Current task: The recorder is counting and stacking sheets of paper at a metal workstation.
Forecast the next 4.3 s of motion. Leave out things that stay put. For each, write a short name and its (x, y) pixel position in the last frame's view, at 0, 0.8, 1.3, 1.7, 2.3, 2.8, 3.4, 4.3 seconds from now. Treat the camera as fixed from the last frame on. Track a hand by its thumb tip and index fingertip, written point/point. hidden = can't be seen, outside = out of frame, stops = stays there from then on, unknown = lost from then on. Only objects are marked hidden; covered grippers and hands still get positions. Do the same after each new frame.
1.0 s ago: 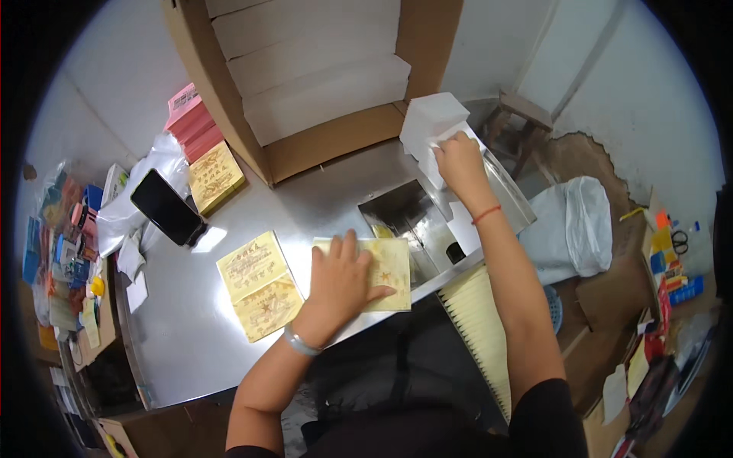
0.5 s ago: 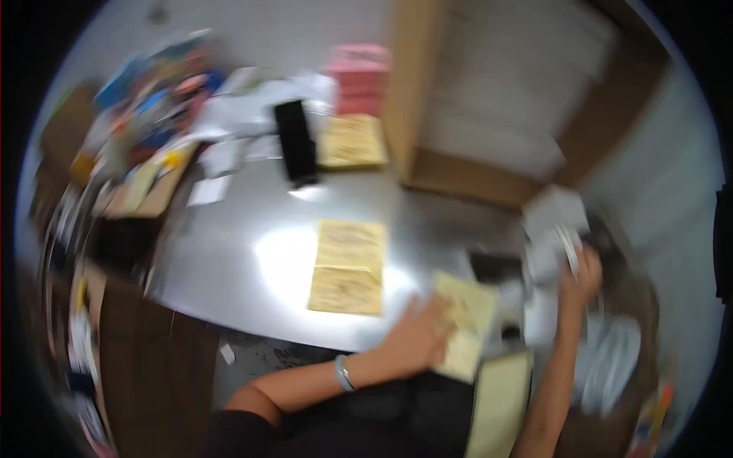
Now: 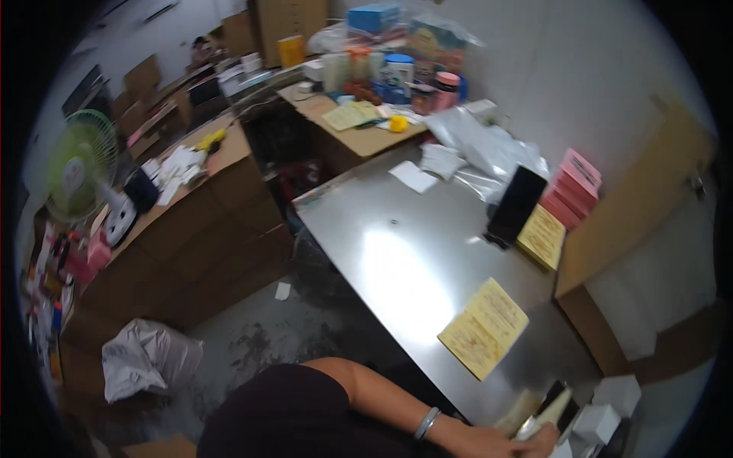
yellow printed sleeve: (541, 412) (528, 436) hidden hidden hidden hidden hidden hidden
yellow printed sleeve: (484, 327) (484, 327) (484, 327) (484, 327) (480, 325) (502, 419) (512, 414) (513, 417)
stack of white folded papers: hidden hidden (530, 410) (614, 437) (598, 434) (577, 453) stops
white folded paper: hidden hidden hidden hidden hidden outside (513, 422) hidden
left hand: outside (499, 438)/(532, 410) (498, 400)/(528, 368) (486, 397)/(511, 387) (458, 332)/(461, 323) (476, 425)/(495, 416) (491, 431)/(501, 425) (496, 420)/(512, 408)
right hand: (525, 430)/(531, 423) (538, 457)/outside (509, 408)/(543, 411) (621, 440)/(618, 440) (587, 422)/(588, 423) outside/(583, 450) (554, 457)/(563, 449) (483, 438)/(497, 425)

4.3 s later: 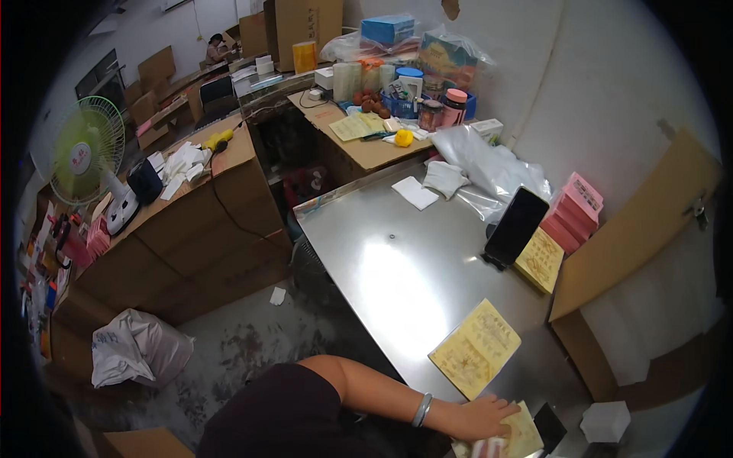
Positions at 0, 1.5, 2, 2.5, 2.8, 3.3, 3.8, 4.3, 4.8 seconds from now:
yellow printed sleeve: (474, 349) (503, 430) (502, 436) (524, 432) hidden hidden hidden hidden hidden
yellow printed sleeve: hidden (471, 339) (471, 339) (471, 339) (478, 337) (496, 440) (496, 437) (495, 442) (522, 442)
white folded paper: hidden hidden hidden hidden outside outside (498, 436) hidden hidden
left hand: (486, 438)/(503, 427) (467, 445)/(481, 438) (480, 453)/(499, 429) outside (460, 376)/(483, 342) (471, 446)/(487, 436) (467, 442)/(482, 439) (468, 448)/(490, 434) (461, 443)/(492, 434)
right hand: (472, 455)/(487, 444) (497, 448)/(503, 433) outside (503, 442)/(505, 439) outside outside outside outside (533, 450)/(535, 450)

